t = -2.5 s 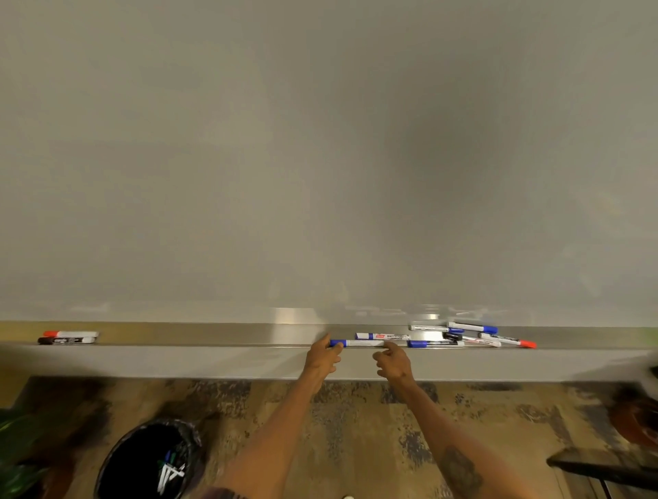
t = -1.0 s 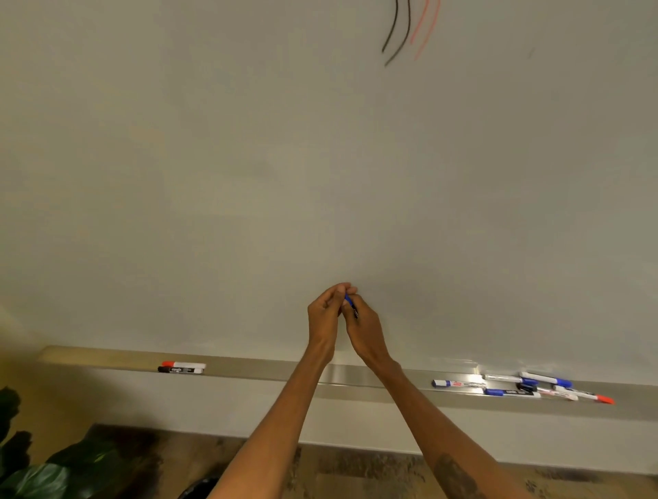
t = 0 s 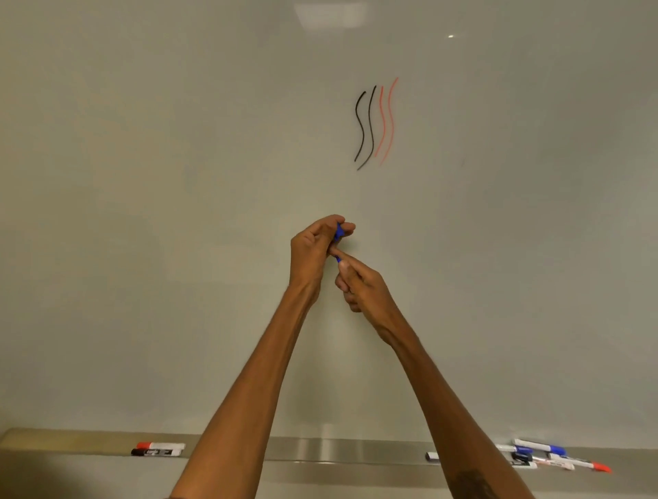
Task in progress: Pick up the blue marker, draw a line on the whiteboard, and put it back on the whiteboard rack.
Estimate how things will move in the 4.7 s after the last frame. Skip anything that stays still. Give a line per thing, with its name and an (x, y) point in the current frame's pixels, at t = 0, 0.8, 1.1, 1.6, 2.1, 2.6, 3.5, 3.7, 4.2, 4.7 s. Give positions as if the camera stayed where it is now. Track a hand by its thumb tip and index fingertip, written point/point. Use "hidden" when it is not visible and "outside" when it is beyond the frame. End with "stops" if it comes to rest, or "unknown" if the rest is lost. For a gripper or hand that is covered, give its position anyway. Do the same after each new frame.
blue-capped marker with black and white barrel: (341, 263) (438, 184) (436, 167) (422, 111) (428, 143) (423, 180) (329, 269) (315, 280) (282, 293) (248, 322)
left hand: (333, 222)/(343, 221) (328, 131)/(324, 112) (329, 135)/(322, 123) (328, 140)/(318, 122) (329, 143)/(319, 125) (328, 143)/(319, 125) (278, 251)/(284, 246) (267, 260)/(275, 256) (243, 279)/(249, 274) (210, 309)/(217, 302)
right hand: (341, 260)/(330, 266) (423, 175)/(421, 156) (426, 151)/(418, 143) (411, 106)/(415, 91) (418, 133)/(421, 119) (412, 170)/(415, 156) (325, 265)/(316, 259) (310, 275)/(300, 269) (276, 294)/(273, 286) (237, 321)/(235, 315)

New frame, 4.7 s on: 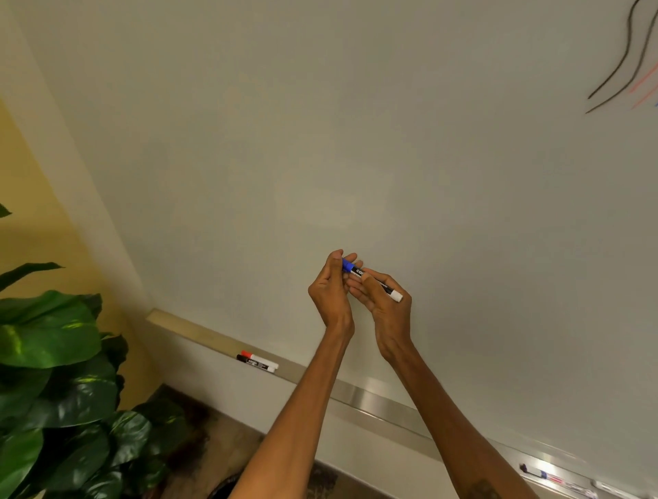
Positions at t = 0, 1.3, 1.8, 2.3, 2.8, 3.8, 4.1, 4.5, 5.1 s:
blue-capped marker with black and white barrel: (371, 281) (271, 345) (263, 351) stops
left hand: (338, 260)/(345, 254) (246, 339)/(252, 339) (264, 368)/(256, 356) (266, 379)/(257, 363) (277, 375)/(272, 360) (445, 426)/(437, 410) (491, 444)/(492, 444) (534, 474)/(539, 476) (532, 463)/(539, 464)
right hand: (365, 279)/(361, 271) (285, 353)/(283, 347) (274, 362)/(274, 356) (266, 369)/(269, 358) (289, 382)/(289, 368) (483, 424)/(483, 414) (563, 463)/(560, 450) outside/(610, 489) (603, 494)/(601, 484)

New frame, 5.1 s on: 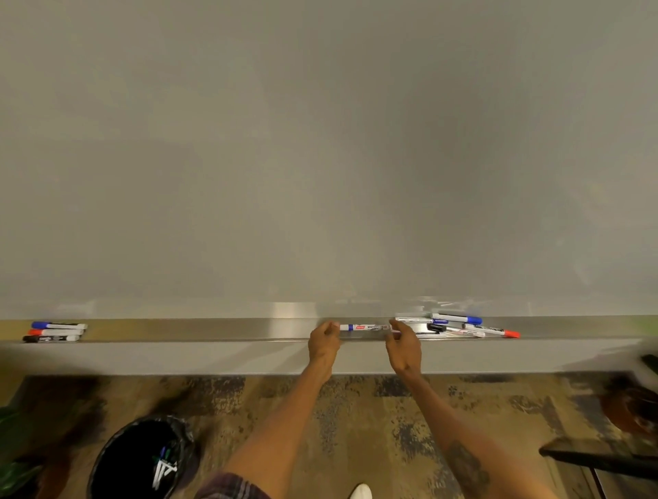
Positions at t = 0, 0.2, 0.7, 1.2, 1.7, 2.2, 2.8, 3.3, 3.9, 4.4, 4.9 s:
white marker with blue band and red label: (366, 327) (348, 321) (286, 294) (228, 239) (210, 135) outside outside outside outside outside (203, 113)
left hand: (335, 328)/(341, 327) (318, 321)/(316, 314) (251, 285)/(255, 279) (176, 231)/(186, 219) (58, 78)/(92, 71) outside outside outside outside outside outside
right hand: (387, 331)/(390, 322) (364, 326)/(369, 319) (274, 304)/(281, 297) (194, 247)/(199, 230) (152, 144)/(156, 101) outside unknown

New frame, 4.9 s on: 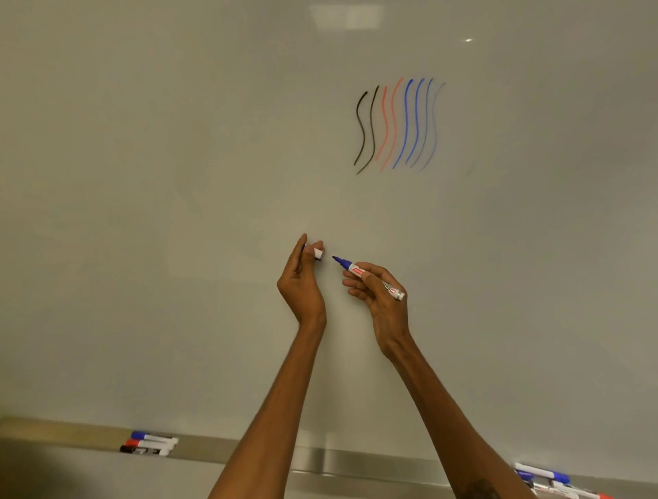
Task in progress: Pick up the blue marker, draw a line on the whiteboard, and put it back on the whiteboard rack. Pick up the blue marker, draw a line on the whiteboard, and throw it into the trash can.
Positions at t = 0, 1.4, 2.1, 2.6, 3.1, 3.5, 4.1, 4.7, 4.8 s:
white marker with blue band and red label: (370, 279) (284, 347) (220, 425) (204, 446) (195, 459) (189, 458) stops
left hand: (310, 250)/(305, 239) (245, 335)/(250, 328) (185, 413)/(187, 410) (167, 450)/(165, 449) (164, 482)/(164, 478) (168, 488)/(169, 485) (260, 457)/(260, 450) (382, 462)/(377, 455) (402, 465)/(395, 457)
right hand: (362, 273)/(356, 265) (276, 350)/(278, 340) (221, 434)/(219, 424) (213, 448)/(213, 444) (202, 458)/(204, 452) (201, 454)/(205, 446) (283, 443)/(283, 439) (425, 456)/(424, 443) (447, 459)/(446, 446)

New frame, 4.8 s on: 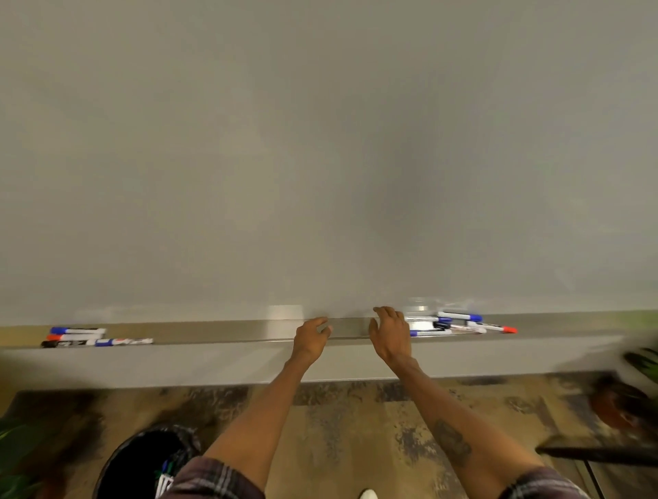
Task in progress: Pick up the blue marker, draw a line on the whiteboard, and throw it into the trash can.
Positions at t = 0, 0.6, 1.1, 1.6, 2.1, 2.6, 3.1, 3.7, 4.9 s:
blue-capped marker with black and white barrel: (429, 333) (425, 334) (423, 334) (370, 314) (311, 300) (267, 260) (246, 214) (265, 125) outside
left hand: (331, 329)/(327, 322) (399, 332)/(404, 333) (407, 334)/(411, 334) (350, 306)/(348, 303) (295, 290)/(295, 285) (243, 256)/(251, 250) (208, 208)/(220, 200) outside outside
right hand: (375, 319)/(377, 308) (455, 338)/(459, 328) (449, 333)/(450, 328) (392, 317)/(392, 316) (298, 300)/(296, 302) (249, 264)/(251, 251) (226, 226)/(220, 216) (230, 79)/(224, 48) outside

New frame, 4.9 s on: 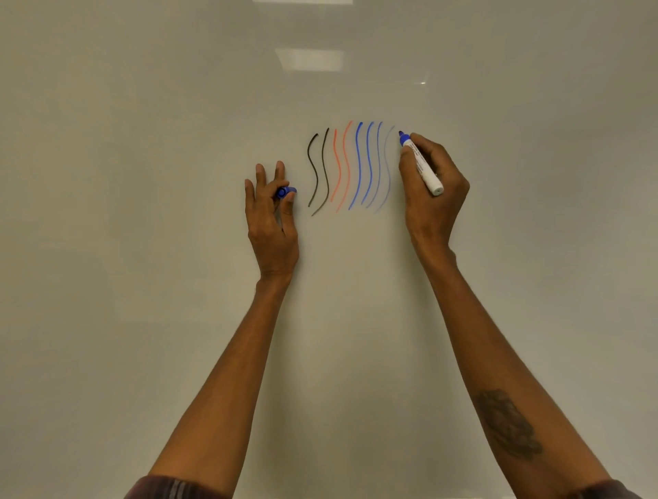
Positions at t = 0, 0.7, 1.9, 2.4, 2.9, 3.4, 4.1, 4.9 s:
blue-capped marker with black and white barrel: (422, 165) (428, 165) (291, 353) (253, 374) (204, 409) (130, 454) outside outside
left hand: (289, 192)/(284, 183) (289, 194)/(283, 181) (238, 323)/(240, 310) (216, 354)/(225, 340) (174, 386)/(186, 372) (113, 439)/(125, 425) outside outside
right hand: (411, 154)/(412, 143) (420, 154)/(417, 146) (290, 344)/(282, 335) (253, 369)/(250, 359) (206, 403)/(205, 392) (161, 452)/(157, 448) outside outside

